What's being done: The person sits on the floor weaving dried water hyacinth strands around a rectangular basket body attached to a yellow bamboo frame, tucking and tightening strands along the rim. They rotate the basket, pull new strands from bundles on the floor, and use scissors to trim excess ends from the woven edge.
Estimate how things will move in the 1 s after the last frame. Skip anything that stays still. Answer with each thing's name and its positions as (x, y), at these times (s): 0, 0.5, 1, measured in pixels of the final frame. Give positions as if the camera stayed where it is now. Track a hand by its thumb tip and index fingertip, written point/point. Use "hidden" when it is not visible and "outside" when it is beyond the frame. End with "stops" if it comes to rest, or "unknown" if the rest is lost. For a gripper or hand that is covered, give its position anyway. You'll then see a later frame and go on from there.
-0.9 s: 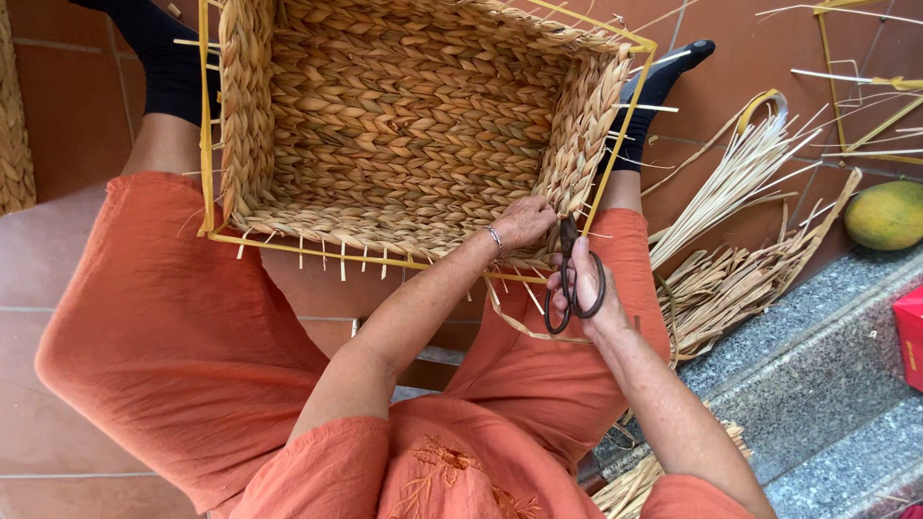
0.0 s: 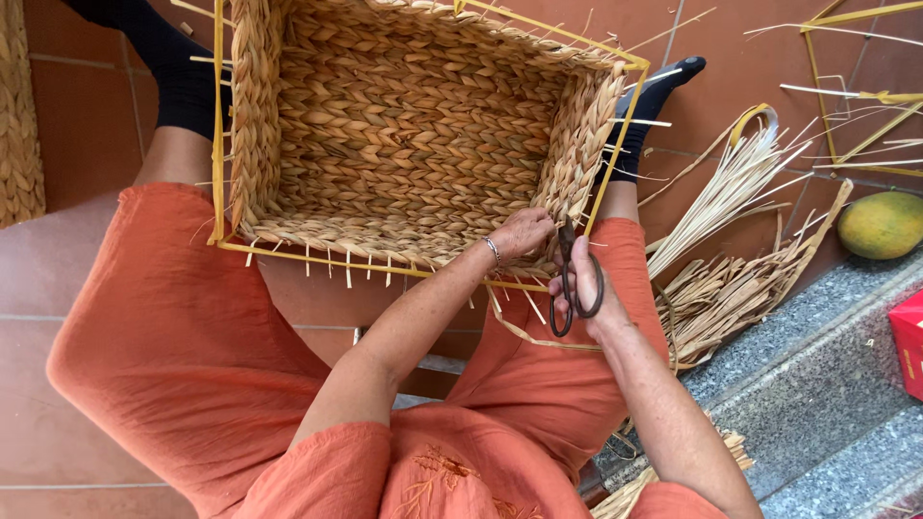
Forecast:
left hand: (559, 219)/(555, 226) (559, 226)/(555, 233) (522, 193)/(522, 189)

